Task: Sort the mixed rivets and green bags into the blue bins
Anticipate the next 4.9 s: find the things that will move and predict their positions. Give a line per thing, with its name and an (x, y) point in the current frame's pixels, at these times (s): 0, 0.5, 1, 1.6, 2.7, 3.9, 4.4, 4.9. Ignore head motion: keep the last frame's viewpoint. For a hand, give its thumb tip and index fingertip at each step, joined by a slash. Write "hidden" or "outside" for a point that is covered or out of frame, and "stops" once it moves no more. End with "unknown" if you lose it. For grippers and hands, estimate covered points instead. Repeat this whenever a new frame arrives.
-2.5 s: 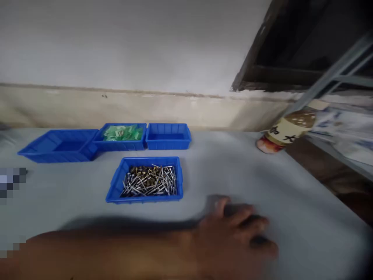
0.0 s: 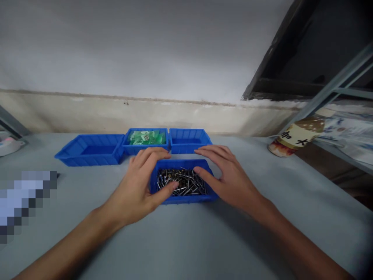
blue plastic bin: (184, 182) (182, 183) (184, 185) (190, 177) (191, 165) (190, 164) stops
pile of metal rivets: (184, 182) (182, 184) (182, 187) (189, 179) (176, 177) (168, 182) (166, 187) (167, 188)
left hand: (175, 181)/(173, 158) (175, 200)/(176, 157) (180, 204)/(179, 163) (183, 200)/(171, 158) (185, 196)/(169, 155) (170, 224)/(166, 161) (172, 219)/(165, 161) (173, 220)/(170, 166)
right hand: (195, 168)/(193, 153) (185, 205)/(183, 155) (186, 202)/(182, 160) (261, 141)/(218, 135) (177, 187)/(184, 160) (174, 185)/(180, 165) (174, 188)/(178, 165) (173, 191)/(176, 166)

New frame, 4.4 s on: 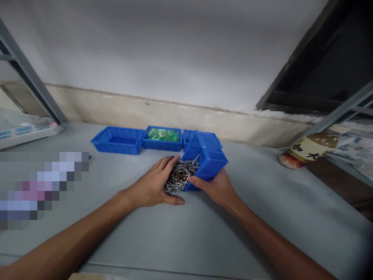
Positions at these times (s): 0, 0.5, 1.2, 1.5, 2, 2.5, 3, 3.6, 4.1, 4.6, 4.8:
blue plastic bin: (204, 159) (203, 159) (207, 160) (207, 158) (209, 157) (214, 157) (219, 158) (266, 147) (254, 148) (247, 160) (242, 159)
pile of metal rivets: (181, 177) (181, 178) (182, 179) (184, 180) (185, 180) (183, 181) (186, 179) (191, 182) (196, 183) (186, 182) (186, 182)
left hand: (183, 206)/(180, 156) (184, 206)/(183, 161) (183, 206)/(182, 160) (184, 206)/(186, 161) (187, 206)/(187, 164) (188, 211)/(196, 178) (190, 222)/(203, 183) (190, 216)/(209, 191) (191, 207)/(200, 181) (187, 183)/(188, 166) (173, 164)/(170, 150)
right hand: (188, 178)/(192, 160) (187, 181)/(190, 161) (190, 181)/(194, 159) (191, 182)/(195, 160) (196, 182)/(196, 160) unknown

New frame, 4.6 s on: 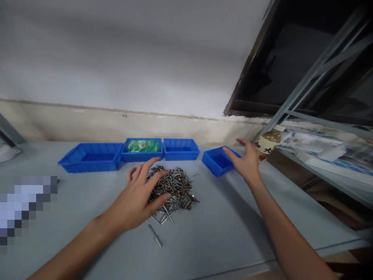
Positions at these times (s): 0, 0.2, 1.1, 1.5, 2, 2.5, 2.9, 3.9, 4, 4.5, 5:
blue plastic bin: (220, 161) (216, 160) (217, 152) (218, 154) stops
pile of metal rivets: (172, 191) (172, 191) (172, 191) (172, 191) (172, 191) (170, 190) (166, 191) stops
left hand: (167, 192)/(168, 175) (153, 175)/(149, 162) (130, 162)/(128, 152) (129, 162)/(127, 153) (127, 163)/(126, 154) (161, 212)/(166, 175) (164, 214)/(167, 173) (164, 203)/(169, 185) (165, 203)/(169, 193) (161, 198)/(166, 188) (164, 201)/(165, 188)
right hand: (220, 151)/(227, 143) (213, 150)/(212, 153) (192, 155)/(193, 148) (194, 155)/(193, 153) (194, 158)/(195, 143) (185, 176)/(180, 167) (171, 204)/(166, 171) (171, 201)/(164, 175) (171, 201)/(164, 180) (174, 192)/(170, 184) (174, 190)/(171, 184)

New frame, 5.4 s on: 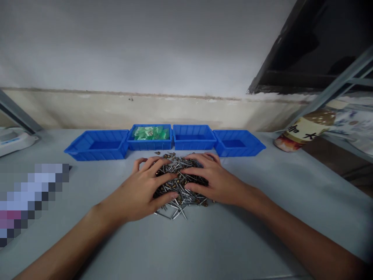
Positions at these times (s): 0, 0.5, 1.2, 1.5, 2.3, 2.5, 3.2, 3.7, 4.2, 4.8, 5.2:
pile of metal rivets: (178, 184) (179, 183) (180, 184) (182, 198) stops
blue plastic bin: (150, 138) (150, 138) (150, 138) (152, 137) (164, 134) (187, 143) (209, 146) (204, 147) (198, 153) (199, 148) (206, 145)
bunch of green bags: (151, 133) (151, 133) (151, 133) (151, 133) (163, 124) (181, 133) (179, 148) (176, 156) (176, 159) (177, 162) (183, 166)
left hand: (176, 196)/(179, 180) (178, 199)/(181, 182) (167, 177)/(171, 165) (150, 150)/(150, 122) (159, 136)/(154, 118) (184, 151)/(170, 126) (192, 141)/(181, 129) (176, 140)/(177, 134) (196, 160)/(177, 134) (173, 161)/(177, 134) (177, 169)/(183, 152)
right hand: (187, 187)/(180, 175) (187, 181)/(183, 174) (191, 173)/(186, 166) (198, 164)/(194, 163) (203, 161)/(200, 153) (205, 164)/(199, 146) (207, 157)/(210, 129) (209, 163)/(214, 126) (203, 159)/(204, 132) (202, 160)/(208, 130) (211, 159)/(216, 126)

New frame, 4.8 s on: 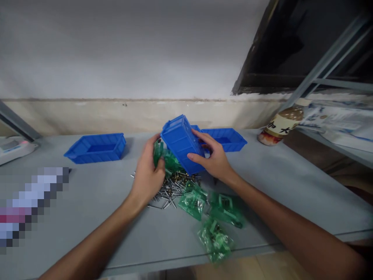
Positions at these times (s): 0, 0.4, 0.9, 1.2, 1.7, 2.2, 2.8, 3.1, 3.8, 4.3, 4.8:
blue plastic bin: (184, 145) (188, 141) (195, 138) (212, 124) (222, 117) (246, 103) (246, 101) (230, 106) (167, 114) (146, 128) (145, 133)
bunch of green bags: (167, 159) (173, 162) (169, 161) (174, 162) (166, 168) (171, 166) stops
small green bag: hidden hidden hidden (184, 137) (184, 137) (184, 132) (183, 127) hidden hidden hidden hidden
left hand: (162, 158)/(164, 134) (166, 165)/(171, 149) (158, 165)/(160, 157) (177, 173)/(172, 153) (204, 184)/(204, 170) (187, 134)/(185, 131) (186, 129)/(182, 125) (172, 157)/(170, 147) (166, 142)/(153, 92) (137, 137)/(153, 114) unknown
right hand: (186, 155)/(191, 129) (192, 153)/(196, 126) (200, 148)/(200, 122) (225, 126)/(213, 121) (235, 116)/(223, 116) (266, 103)/(245, 103) (265, 103)/(244, 102) (248, 108)/(229, 107) (199, 144)/(206, 115) (241, 195)/(237, 184) (279, 196)/(278, 184)

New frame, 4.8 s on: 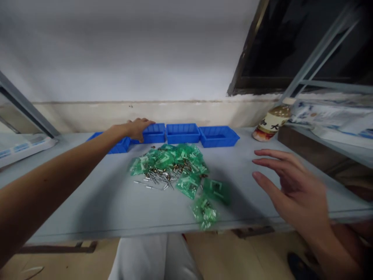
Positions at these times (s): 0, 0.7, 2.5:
right hand: (253, 174)/(252, 164) (216, 210)/(208, 203) (265, 227)/(261, 216)

